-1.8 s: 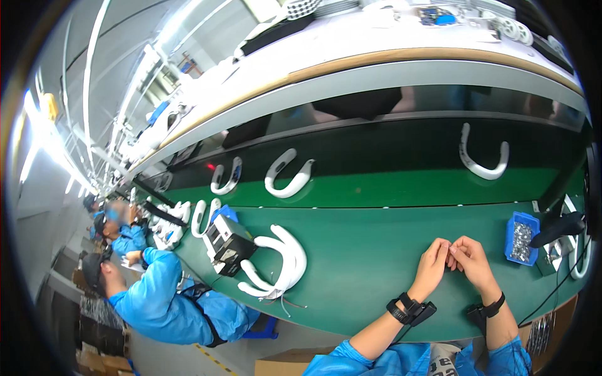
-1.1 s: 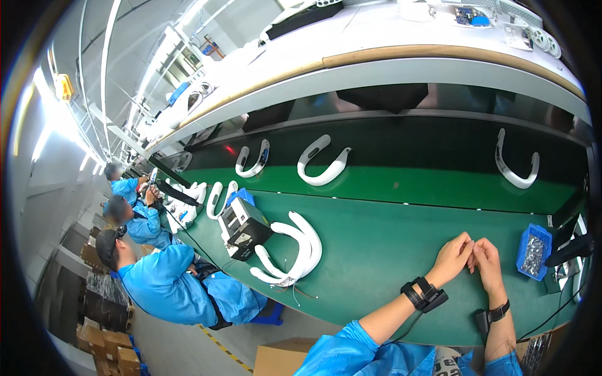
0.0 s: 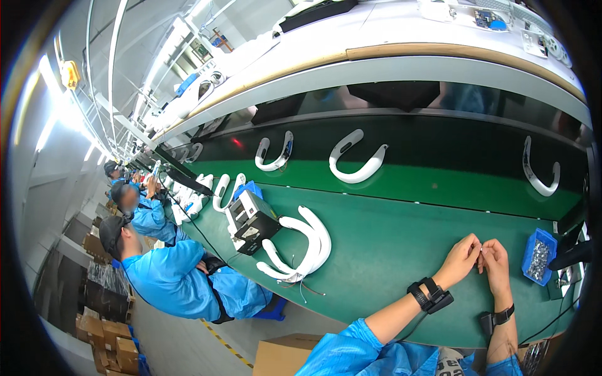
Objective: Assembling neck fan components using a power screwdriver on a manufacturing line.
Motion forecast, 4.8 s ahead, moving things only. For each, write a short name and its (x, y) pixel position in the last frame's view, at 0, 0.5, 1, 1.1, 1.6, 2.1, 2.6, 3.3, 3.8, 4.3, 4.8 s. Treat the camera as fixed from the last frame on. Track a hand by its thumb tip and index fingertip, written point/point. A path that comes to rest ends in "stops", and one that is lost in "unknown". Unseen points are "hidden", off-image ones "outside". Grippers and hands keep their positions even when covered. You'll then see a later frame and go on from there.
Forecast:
white neck fan with exposed wiring: (274, 165) (274, 165) (274, 165) (274, 165) (274, 165) (274, 165) (274, 165) (274, 165) (274, 165) (274, 165) (364, 167)
left hand: (479, 244)/(475, 250) (478, 245)/(475, 249) (479, 246)/(475, 249) (478, 247)/(475, 249) (476, 247)/(474, 250) (473, 247)/(470, 250) (473, 248)/(471, 250) (472, 248)/(470, 250) (446, 220)/(448, 216) (339, 185)/(346, 180) (341, 163)/(346, 160)

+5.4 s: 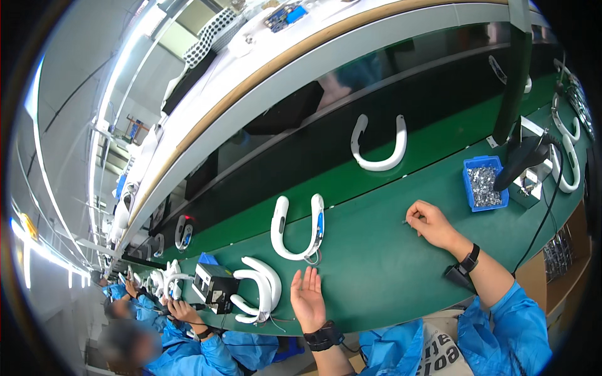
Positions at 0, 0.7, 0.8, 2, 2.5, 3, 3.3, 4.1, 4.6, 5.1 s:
white neck fan with exposed wiring: (296, 255) (296, 230) (298, 215) (443, 210) (443, 209) (437, 214) (438, 219) (442, 224) (446, 221) (450, 229)
black corded power screwdriver: (520, 161) (520, 161) (520, 161) (520, 161) (520, 161) (520, 161) (520, 161) (550, 156) (558, 173) (560, 183)
small metal clip: (404, 223) (406, 221) (405, 221) (455, 226) (452, 226) hidden hidden hidden hidden hidden
left hand: (297, 281)/(302, 269) (286, 235)/(293, 225) (288, 224)/(289, 211) (448, 219)/(449, 197) (453, 226)/(449, 194) (446, 227)/(440, 198) (448, 229)/(440, 200) (451, 232)/(442, 203) (454, 230)/(449, 202) (459, 226)/(453, 206)
right hand: (408, 221)/(410, 221) (410, 219)/(412, 219) (409, 219)/(410, 219) (462, 232)/(465, 231) (459, 228)/(464, 229) (464, 252)/(467, 241) (505, 189)/(523, 164) (568, 159)/(539, 146) (582, 176)/(545, 160) unknown

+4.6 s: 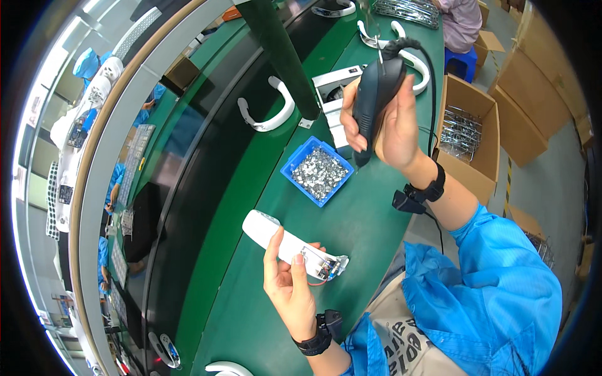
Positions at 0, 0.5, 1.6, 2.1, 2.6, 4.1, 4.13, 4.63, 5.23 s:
white neck fan with exposed wiring: (290, 246) (299, 251) (319, 262) (292, 243) (293, 241) (294, 245) (294, 246) (295, 241) (294, 235)
black corded power screwdriver: (376, 102) (313, 179) (246, 214) (365, 88) (361, 98) (285, 217) (285, 217) (361, 166) (295, 136)
left hand: (301, 252)/(279, 229) (300, 247)/(285, 230) (303, 248)/(292, 234) (301, 246)/(282, 223) (306, 245)/(282, 222) (319, 245)/(303, 233) (318, 245)/(303, 234) (288, 258)/(291, 222) (297, 248)/(294, 228)
right hand: (417, 73)/(347, 106) (401, 100)/(250, 225) (283, 211)/(275, 253) (395, 67)/(343, 92) (384, 73)/(346, 104) (351, 208)/(256, 250) (348, 207)/(256, 250) (419, 144)/(341, 141) (331, 263)/(335, 256)

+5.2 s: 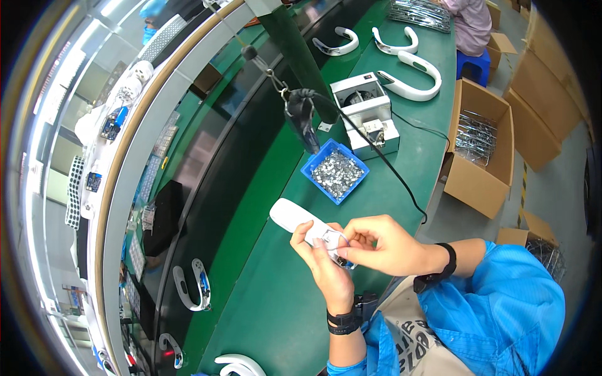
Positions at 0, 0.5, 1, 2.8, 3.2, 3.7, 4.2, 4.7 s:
left hand: (313, 239)/(311, 222) (329, 231)/(314, 223) (340, 234)/(314, 223) (344, 249)/(299, 218) (342, 250)/(299, 218) (341, 252)/(301, 220) (345, 259)/(300, 218) (333, 255)/(296, 221)
right hand: (344, 254)/(348, 248) (352, 247)/(349, 245) (356, 248)/(354, 242) (371, 251)/(351, 244) (363, 256)/(347, 246) (362, 260)/(348, 254) (360, 257)/(347, 245) (359, 256)/(348, 249)

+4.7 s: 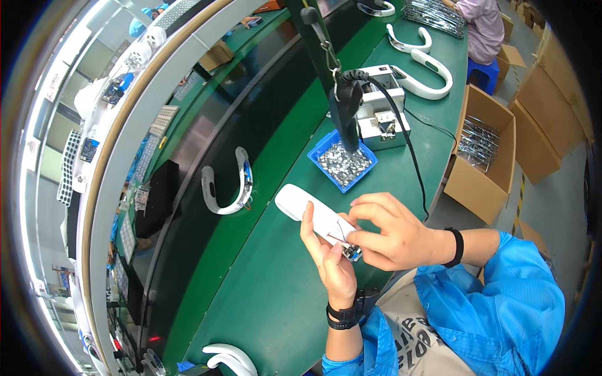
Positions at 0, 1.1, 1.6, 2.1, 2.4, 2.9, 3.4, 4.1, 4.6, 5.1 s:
white neck fan with exposed wiring: (318, 216) (220, 215) stops
white neck fan with exposed wiring: (230, 209) (230, 209) (248, 164) (221, 231) (253, 289) (280, 284) (289, 260) (314, 243) (313, 243) (318, 241)
left hand: (341, 242)/(303, 204) (235, 220)/(223, 205) (253, 185)/(251, 180) (225, 240)/(202, 227) (274, 250)/(260, 227) (300, 258)/(289, 232) (304, 256)/(295, 234) (325, 250)/(312, 228) (336, 257)/(311, 230) (337, 256)/(311, 232)
right hand: (366, 246)/(357, 237) (352, 235)/(347, 233) (353, 235)/(347, 233) (350, 206)/(344, 200) (354, 173)/(349, 167) (344, 160)/(348, 155) (356, 153)/(356, 151) (348, 230)/(356, 232) (334, 251)/(339, 238) (392, 180)/(388, 158)

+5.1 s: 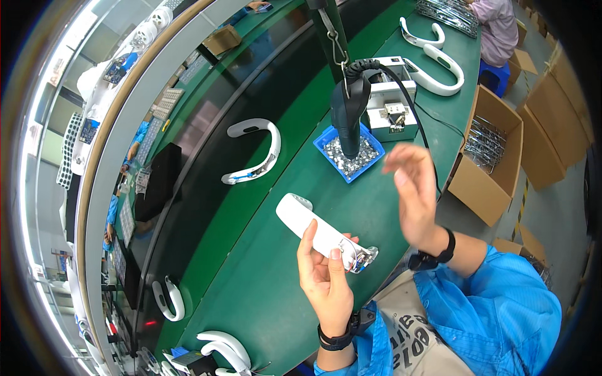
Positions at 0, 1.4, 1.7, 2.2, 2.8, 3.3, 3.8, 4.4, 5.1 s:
white neck fan with exposed wiring: (321, 234) (318, 235) (319, 237) (322, 232) (327, 226) (324, 236) (358, 253) (328, 224) (326, 227)
black corded power screwdriver: (349, 115) (411, 89) (406, 79) (397, 77) (436, 107) (383, 169) (368, 192) (363, 186) (398, 77)
right hand: (398, 174)/(395, 151) (441, 74)/(390, 95) (435, 63)/(386, 83) (421, 62)/(380, 82) (493, 79)/(394, 128) (469, 126)/(309, 227) (398, 240)/(299, 230) (438, 192)/(301, 208) (427, 66)/(382, 86)

